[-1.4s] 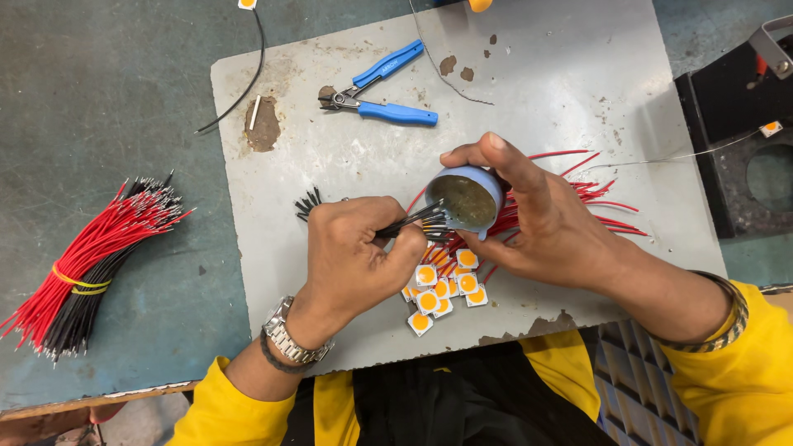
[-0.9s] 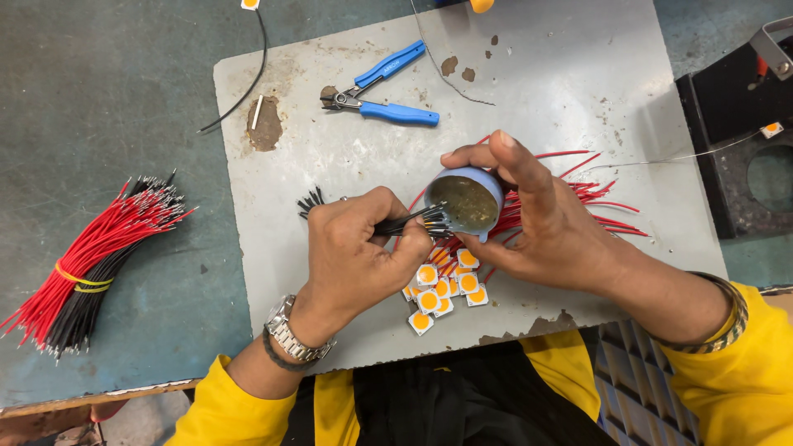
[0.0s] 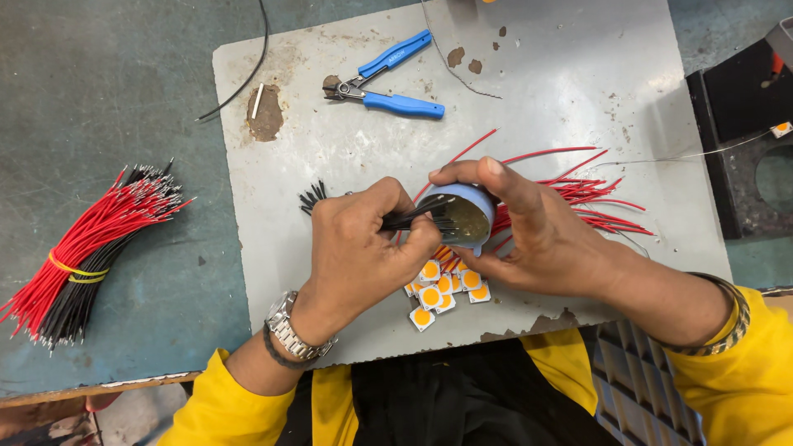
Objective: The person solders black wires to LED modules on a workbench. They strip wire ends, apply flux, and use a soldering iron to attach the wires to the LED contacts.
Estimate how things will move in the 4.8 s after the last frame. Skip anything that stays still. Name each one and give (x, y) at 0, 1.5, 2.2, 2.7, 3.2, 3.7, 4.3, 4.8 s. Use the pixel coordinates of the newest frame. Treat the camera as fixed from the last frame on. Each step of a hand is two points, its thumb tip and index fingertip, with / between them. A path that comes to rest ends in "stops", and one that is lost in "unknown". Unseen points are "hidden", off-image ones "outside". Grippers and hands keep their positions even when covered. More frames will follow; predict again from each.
small blue flux cup: (456, 217) (458, 214) (466, 200) (468, 200) (468, 202) (465, 207) (468, 200) (470, 197)
left hand: (424, 215)/(403, 218) (422, 220)/(404, 226) (419, 220)/(402, 226) (413, 214)/(398, 220) (411, 210)/(399, 213) (415, 212)/(395, 216) (414, 213)/(395, 218) (414, 208)/(404, 201)
right hand: (455, 249)/(488, 167) (455, 250)/(495, 159) (461, 236)/(504, 135) (460, 236)/(510, 136) (460, 240)/(515, 140) (458, 243)/(513, 146) (460, 241)/(514, 140) (461, 235)/(523, 127)

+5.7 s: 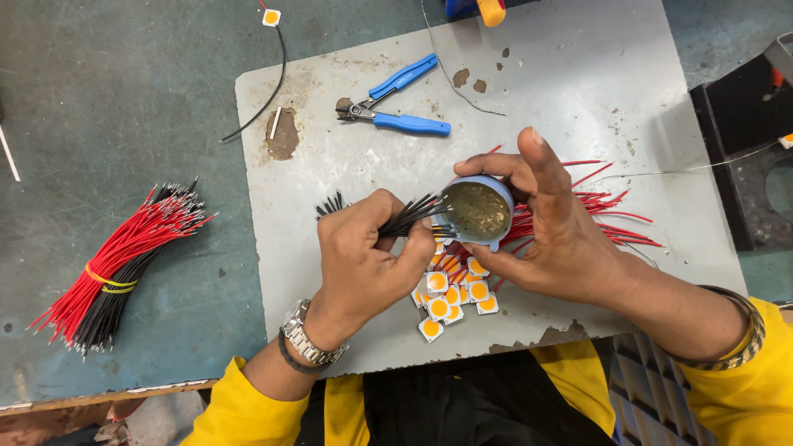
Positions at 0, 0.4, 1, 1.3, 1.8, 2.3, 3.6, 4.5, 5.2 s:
small blue flux cup: (476, 211) (474, 215) (470, 220) (473, 216) (476, 210) (487, 194) (462, 228) (475, 212) (475, 214)
left hand: (422, 221)/(398, 234) (420, 223)/(399, 236) (429, 225)/(407, 235) (427, 226)/(405, 236) (426, 216)/(412, 209) (418, 205)/(398, 221) (411, 198)/(409, 208) (436, 237)/(412, 239) (434, 237)/(412, 242)
right hand: (470, 248)/(528, 140) (468, 254)/(520, 146) (466, 260)/(511, 158) (466, 254)/(514, 148) (470, 247)/(524, 140) (479, 235)/(514, 119) (470, 264)/(467, 143) (480, 252)/(532, 123) (471, 253)/(520, 137)

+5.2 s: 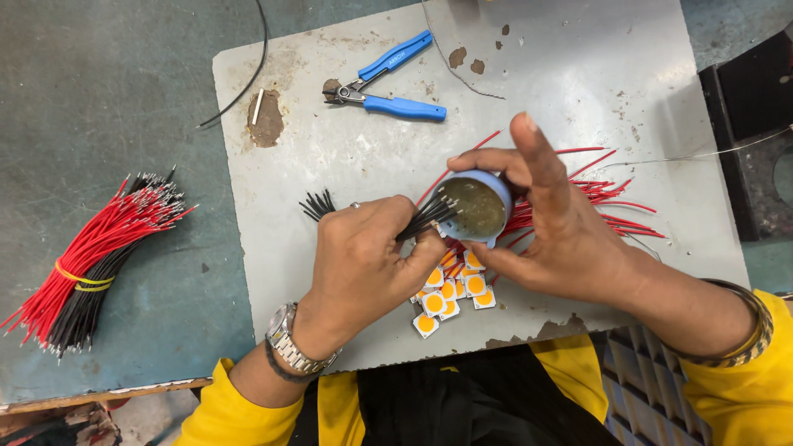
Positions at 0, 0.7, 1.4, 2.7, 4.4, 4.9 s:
bunch of black wires: (384, 228) (382, 227) (379, 229) (379, 225) (336, 282) (313, 314)
small blue flux cup: (472, 206) (478, 201) (473, 205) (476, 206) hidden (551, 102)
left hand: (429, 229)/(405, 234) (421, 222)/(387, 237) (418, 224)/(387, 237) (424, 215)/(397, 230) (384, 284)/(372, 266) (370, 309)/(359, 296)
right hand: (467, 246)/(523, 123) (469, 243)/(542, 110) (464, 246)/(526, 138) (466, 245)/(536, 124) unknown

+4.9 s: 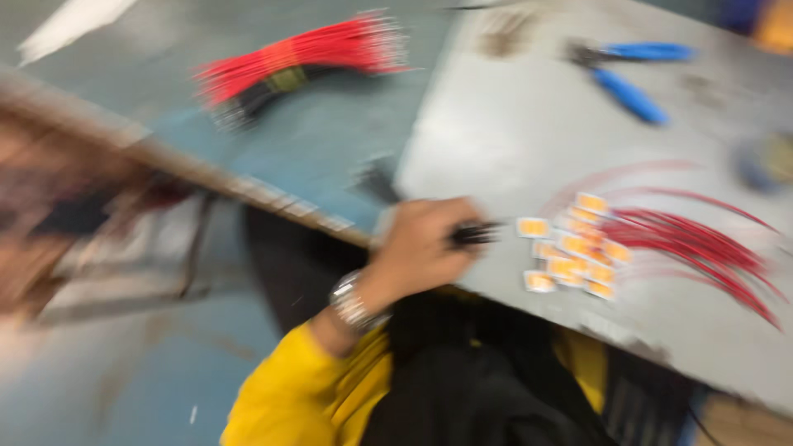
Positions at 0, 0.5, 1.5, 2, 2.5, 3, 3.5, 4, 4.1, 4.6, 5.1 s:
bunch of black wires: (428, 221) (419, 222) (422, 224) (443, 221) (455, 220) (435, 220) (448, 229) (448, 237) (448, 240) (456, 244) (457, 243)
blue soldering iron: hidden hidden (705, 161) (711, 134) (596, 180) (579, 183) (596, 180) (780, 328) (769, 338) (661, 301) (669, 310)
left hand: (479, 244)/(479, 229) (468, 248)/(471, 235) (481, 252)/(475, 245) (487, 244)/(484, 230) (500, 239)/(492, 223) (478, 247)/(488, 232) (488, 258)/(495, 243) (486, 251)/(488, 249) (487, 252)/(487, 251) (498, 258)/(494, 256) (500, 257)/(503, 251)

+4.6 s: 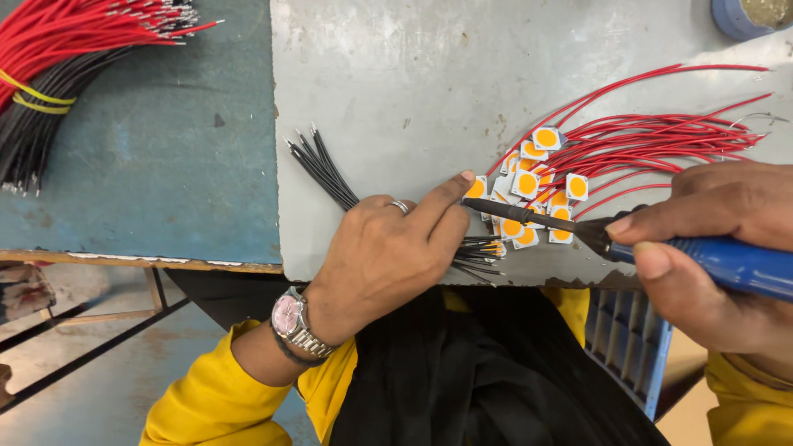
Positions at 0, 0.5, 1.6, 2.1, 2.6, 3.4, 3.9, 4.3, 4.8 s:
bunch of black wires: (387, 227) (387, 224) (376, 214) (331, 182) (346, 246) (350, 241) stops
blue soldering iron: (632, 243) (642, 249) (718, 200) (544, 231) (531, 214) (685, 282) (626, 301) (607, 298) (634, 304)
square yellow LED module with lead: (475, 187) (474, 189) (472, 186) (443, 104) stops
square yellow LED module with lead: (494, 248) (494, 248) (494, 248) (478, 241) (465, 227) stops
left hand: (440, 226)/(434, 227) (442, 224)/(443, 217) (436, 225)/(440, 208) (406, 169)/(403, 152) (434, 265)/(430, 249) (433, 261)/(423, 249) stops
right hand: (626, 247)/(632, 219) (636, 260)/(633, 225) (758, 275)/(736, 221) (503, 261)/(530, 261) (494, 247)/(515, 240) (745, 324)/(706, 269) (628, 306)/(636, 286) (602, 296)/(608, 280) (619, 300)/(623, 288)

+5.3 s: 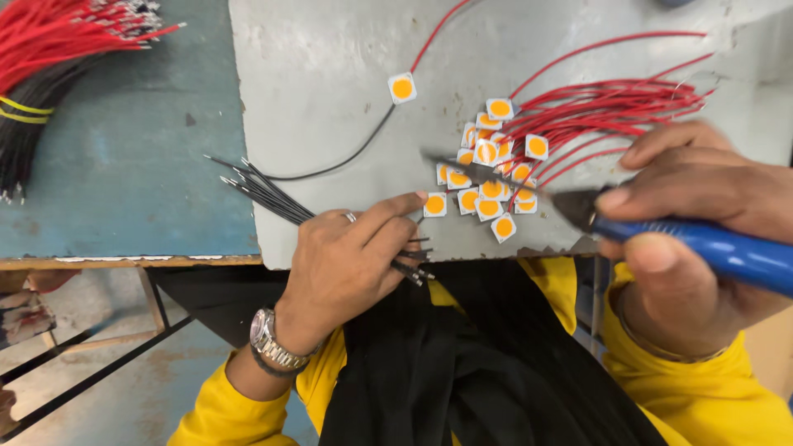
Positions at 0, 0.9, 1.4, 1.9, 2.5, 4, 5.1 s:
bunch of black wires: (325, 229) (288, 231) (320, 228) (344, 252) (343, 250) (349, 251) (276, 228)
blue soldering iron: (610, 218) (486, 148) (491, 161) (495, 176) (684, 250) (600, 260) (501, 152)
square yellow LED module with lead: (434, 204) (399, 171) stops
square yellow LED module with lead: hidden hidden (445, 202) (440, 213) (441, 210) (442, 211) (348, 111)
left hand: (410, 242)/(397, 232) (358, 207)/(359, 183) (406, 238)/(399, 223) (421, 251)/(413, 248) (423, 245)/(419, 236) (421, 246)/(419, 241) (359, 180)/(346, 159)
right hand: (617, 244)/(615, 205) (464, 193)/(457, 172) (451, 212)/(464, 191) (468, 223)/(473, 202) (669, 229)/(701, 212) (589, 263)/(598, 242) (480, 204)/(483, 178)

